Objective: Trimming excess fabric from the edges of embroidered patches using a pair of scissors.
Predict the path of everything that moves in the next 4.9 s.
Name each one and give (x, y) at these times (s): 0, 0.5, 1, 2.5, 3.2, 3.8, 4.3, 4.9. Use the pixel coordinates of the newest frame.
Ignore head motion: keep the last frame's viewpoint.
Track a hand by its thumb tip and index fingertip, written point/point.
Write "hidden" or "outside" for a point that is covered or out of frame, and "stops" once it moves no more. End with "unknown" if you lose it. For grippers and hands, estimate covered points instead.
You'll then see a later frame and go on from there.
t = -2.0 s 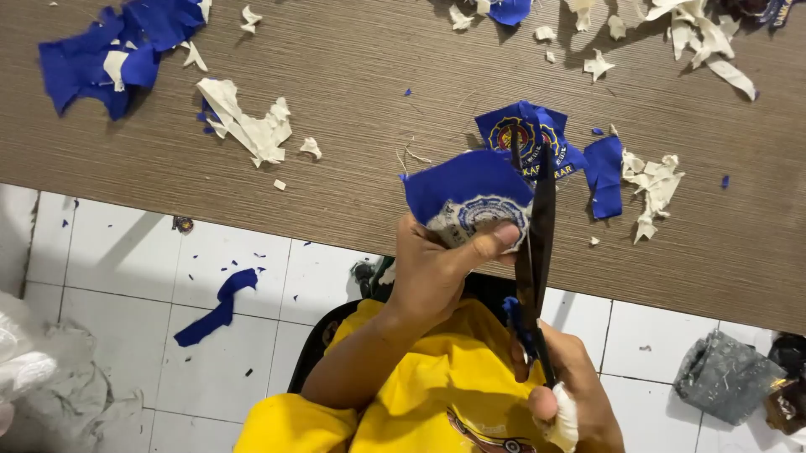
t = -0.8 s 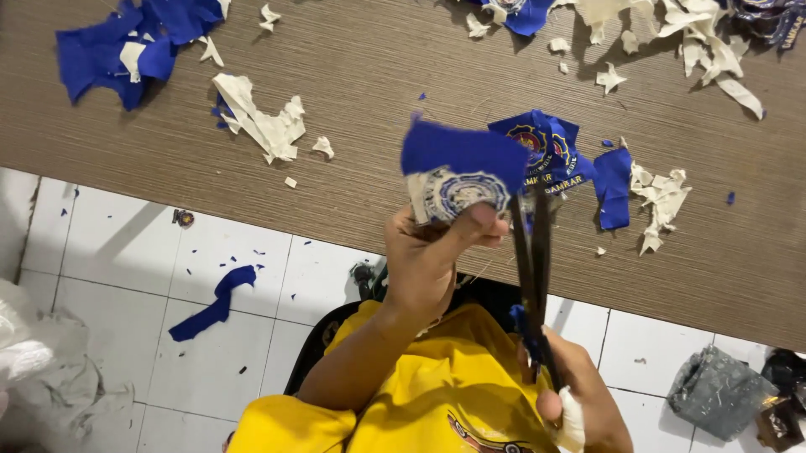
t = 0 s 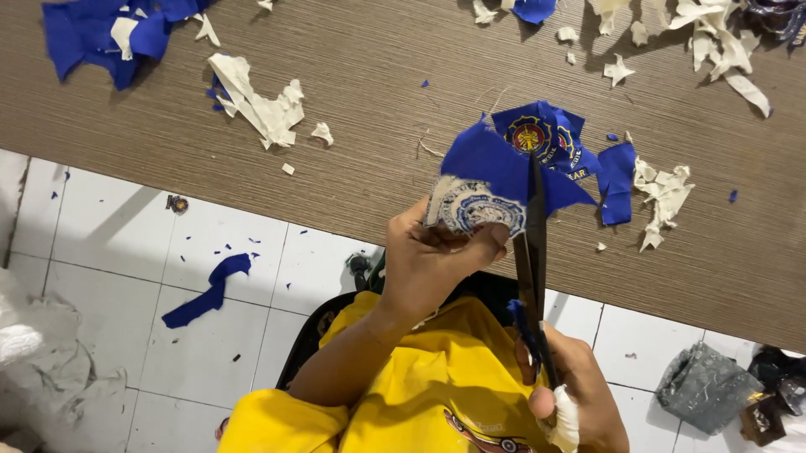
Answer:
large black scissors: (533, 296) (534, 293) (533, 291) (542, 283) (549, 291) (536, 292) stops
embroidered patch with blue fabric edge: (481, 201) (486, 204) (486, 204) (509, 215) (498, 217) (491, 216) (499, 223) (497, 228)
left hand: (502, 231)/(486, 223) (505, 231)/(492, 216) (509, 230)/(495, 227) (527, 243)/(519, 247) (516, 251)/(505, 244) (512, 242)/(484, 245) (517, 250)/(505, 246) (520, 253)/(510, 259)
right hand: (546, 394)/(518, 366) (549, 392)/(533, 377) (546, 392)/(524, 370) (546, 387)/(511, 360) (558, 394)/(540, 371) (561, 408)/(527, 373) (544, 394)/(509, 366) (549, 401)/(523, 366)

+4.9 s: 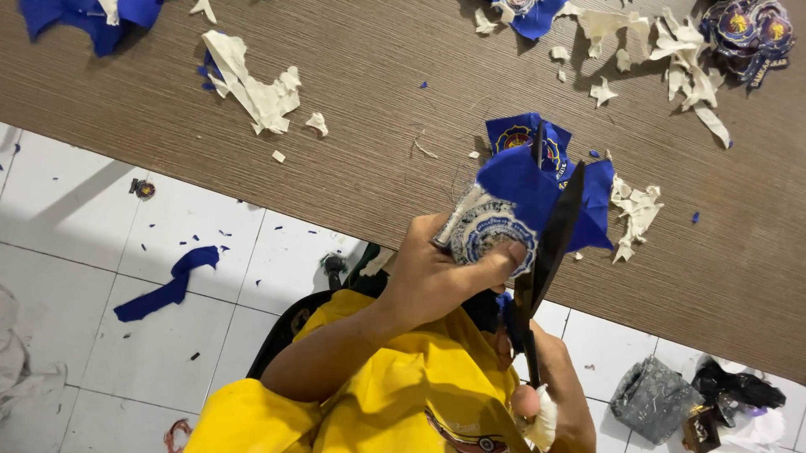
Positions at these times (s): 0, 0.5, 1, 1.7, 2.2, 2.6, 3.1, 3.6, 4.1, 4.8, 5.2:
large black scissors: (528, 289) (529, 296) (529, 295) (532, 290) (527, 287) (525, 285) (528, 283) (525, 284) (550, 279) (686, 261) (562, 307)
embroidered patch with blue fabric edge: (495, 226) (494, 228) (490, 228) (494, 225) (490, 228) (487, 229) (499, 237) (496, 234) (479, 204) (526, 253) (495, 207)
left hand: (516, 252)/(505, 258) (514, 253)/(499, 261) (511, 255)/(487, 264) (520, 239)/(484, 258) (517, 248)/(493, 253) (514, 248)/(493, 248) (517, 250)/(502, 238) (521, 237)/(520, 243) (506, 236)/(504, 216) (536, 293)/(527, 254) (502, 239)/(484, 230)
right hand: (537, 397)/(506, 366) (543, 398)/(503, 365) (537, 394)/(496, 350) (548, 399)/(502, 356) (542, 386)/(502, 354) (533, 381)/(500, 349) (532, 374)/(505, 306) (522, 376)/(502, 347) (551, 371)/(514, 330) (558, 294)/(595, 295) (590, 408)/(516, 366)

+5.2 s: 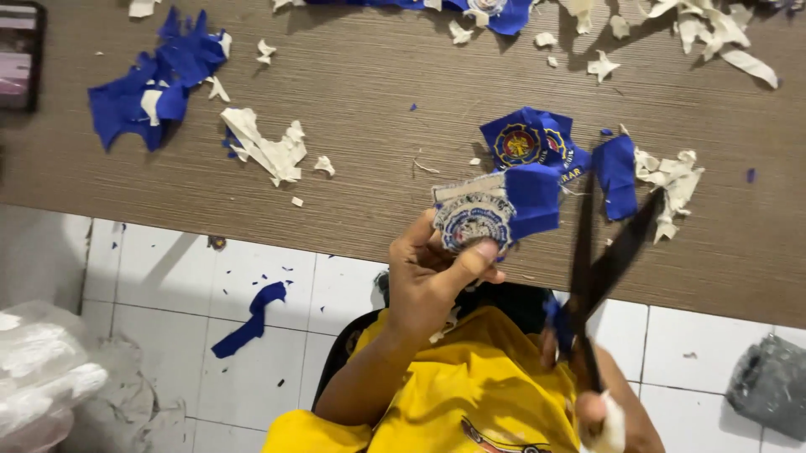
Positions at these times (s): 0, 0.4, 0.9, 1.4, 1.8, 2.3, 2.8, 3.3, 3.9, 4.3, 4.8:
large black scissors: (581, 302) (539, 313) (541, 306) (536, 301) (539, 296) stops
embroidered patch with blue fabric edge: (479, 216) (491, 231) (488, 240) (487, 234) (484, 234) (484, 230) (491, 233) (492, 237) (487, 235) (490, 229) (513, 253)
left hand: (490, 246)/(474, 239) (498, 259)/(482, 237) (500, 267)/(485, 253) (502, 261)/(487, 248) (508, 261)/(495, 248) (508, 259)/(502, 249) (514, 261)/(503, 262) (514, 262)/(494, 272) (492, 261)/(480, 267) (504, 238)/(494, 232) (522, 254)/(502, 263)
right hand: (614, 408)/(548, 367) (563, 410)/(543, 337) (607, 418)/(512, 353) (585, 411)/(521, 360) (580, 401)/(507, 338) (577, 400)/(512, 353) (587, 402)/(489, 328) (567, 389)/(525, 368) (567, 392)/(513, 337) (577, 405)/(550, 373) (567, 398)/(530, 377)

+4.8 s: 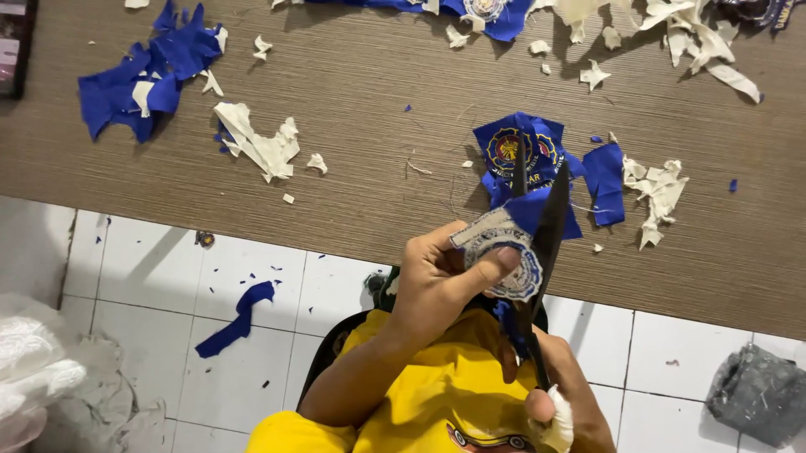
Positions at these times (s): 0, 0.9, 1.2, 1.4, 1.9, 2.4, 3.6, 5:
large black scissors: (526, 297) (526, 298) (527, 296) (527, 295) (523, 297) (525, 298) (531, 298) (515, 330)
embroidered patch with blue fabric edge: (502, 254) (489, 255) (486, 252) (485, 254) (524, 276) (537, 283) (465, 224) (423, 214)
left hand: (511, 256)/(491, 264) (497, 258)/(496, 241) (493, 255)/(493, 245) (494, 244)/(500, 230) (508, 266)/(492, 278) (518, 273)/(465, 306) (444, 228)/(451, 207) (427, 206)/(380, 183)
right hand: (552, 398)/(516, 378) (534, 395)/(520, 371) (532, 393)/(522, 374) (532, 397)/(529, 376) (543, 398)/(513, 372) (534, 381)/(510, 331) (540, 393)/(517, 374) (555, 413)/(516, 358)

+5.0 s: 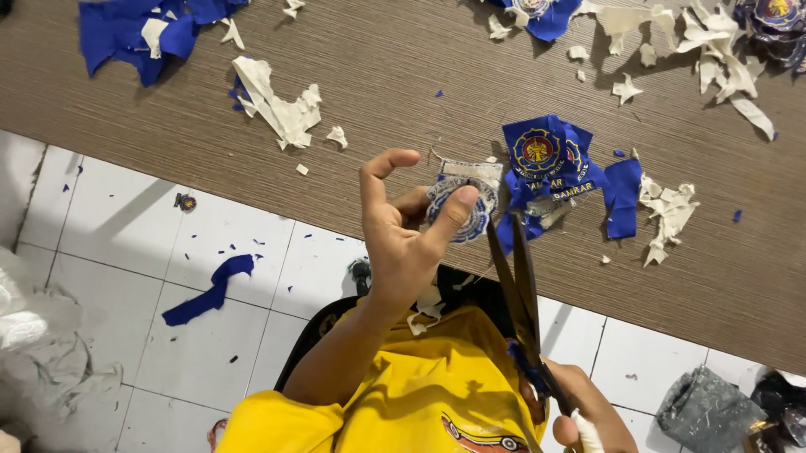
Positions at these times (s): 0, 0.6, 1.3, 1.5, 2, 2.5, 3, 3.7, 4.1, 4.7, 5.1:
large black scissors: (526, 330) (513, 325) (519, 305) (524, 304) (523, 301) (521, 299) (524, 304) (529, 304) (528, 305) (530, 301) (536, 302)
embroidered patch with blue fabric edge: (462, 201) (469, 201) (486, 225) (487, 231) (488, 231) (486, 231) (494, 232) (495, 232) (488, 234) (491, 231) (492, 228)
left hand: (468, 193)/(421, 163) (472, 199)/(419, 175) (488, 221)/(437, 194) (487, 222)/(442, 194) (490, 225)/(445, 199) (487, 226)/(444, 199) (494, 226)/(450, 196) (502, 225)/(457, 195) (499, 226)/(454, 190) (506, 224)/(454, 187) (510, 225)/(467, 184)
right hand: (566, 415)/(521, 357) (556, 403)/(508, 374) (562, 393)/(514, 387) (553, 391)/(510, 348) (556, 397)/(510, 387) (549, 395)/(505, 381) (555, 397)/(512, 398) (555, 395)/(512, 389) (552, 392)/(511, 385) (544, 389)/(517, 371) (552, 391)/(526, 377)

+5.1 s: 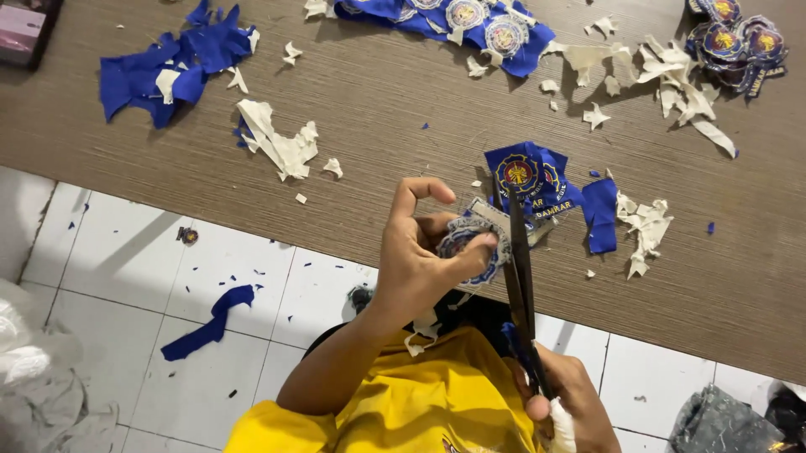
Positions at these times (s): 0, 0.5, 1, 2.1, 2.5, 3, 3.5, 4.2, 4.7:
large black scissors: (524, 315) (528, 314) (530, 312) (526, 308) (524, 306) (519, 313) (520, 309) (516, 311) (507, 308)
embroidered patch with blue fabric edge: (475, 244) (485, 250) (487, 253) (486, 251) (483, 249) (495, 253) (518, 277) (534, 297) (532, 302)
left hand: (491, 241)/(452, 206) (501, 248)/(462, 210) (505, 252)/(468, 211) (502, 249)/(473, 207) (498, 247)/(486, 198) (501, 240)/(502, 206) (508, 262)/(499, 243) (510, 275)/(505, 263) (509, 282)/(507, 271)
right hand: (540, 397)/(519, 389) (556, 408)/(531, 393) (546, 407)/(518, 381) (526, 397)/(518, 383) (522, 394)/(518, 379) (534, 407)/(509, 392) (536, 404)/(506, 377) (530, 390)/(496, 351) (526, 383)/(485, 372)

